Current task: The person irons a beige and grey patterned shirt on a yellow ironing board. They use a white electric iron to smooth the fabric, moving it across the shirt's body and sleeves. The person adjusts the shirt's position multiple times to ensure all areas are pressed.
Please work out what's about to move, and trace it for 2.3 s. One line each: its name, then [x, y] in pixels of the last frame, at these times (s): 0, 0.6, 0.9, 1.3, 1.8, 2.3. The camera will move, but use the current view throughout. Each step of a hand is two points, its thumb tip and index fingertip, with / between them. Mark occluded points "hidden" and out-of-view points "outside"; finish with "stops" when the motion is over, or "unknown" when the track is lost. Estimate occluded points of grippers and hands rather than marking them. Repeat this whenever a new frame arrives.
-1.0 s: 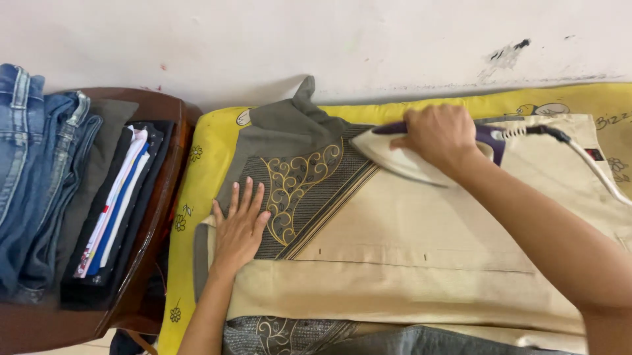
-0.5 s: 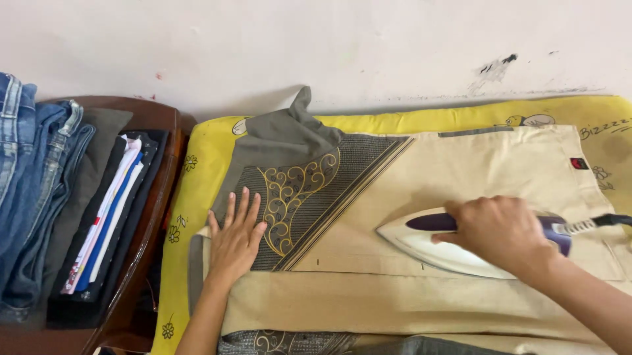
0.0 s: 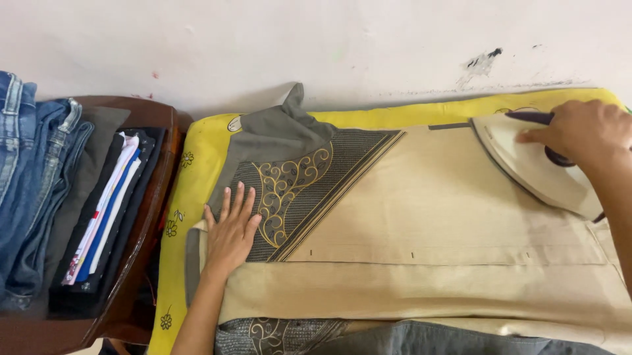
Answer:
white and purple electric iron: [548, 160] [571, 185] [470, 229] [315, 236] [472, 224] [275, 181]
left hand: [259, 215]/[253, 190] [253, 211]/[244, 186] [229, 206]/[207, 191] [219, 205]/[208, 193] [206, 210]/[193, 196] [203, 217]/[182, 196]
right hand: [513, 140]/[563, 144] [549, 170]/[599, 167] [428, 227]/[457, 207] [284, 231]/[296, 224] [460, 219]/[485, 203] [244, 178]/[253, 172]

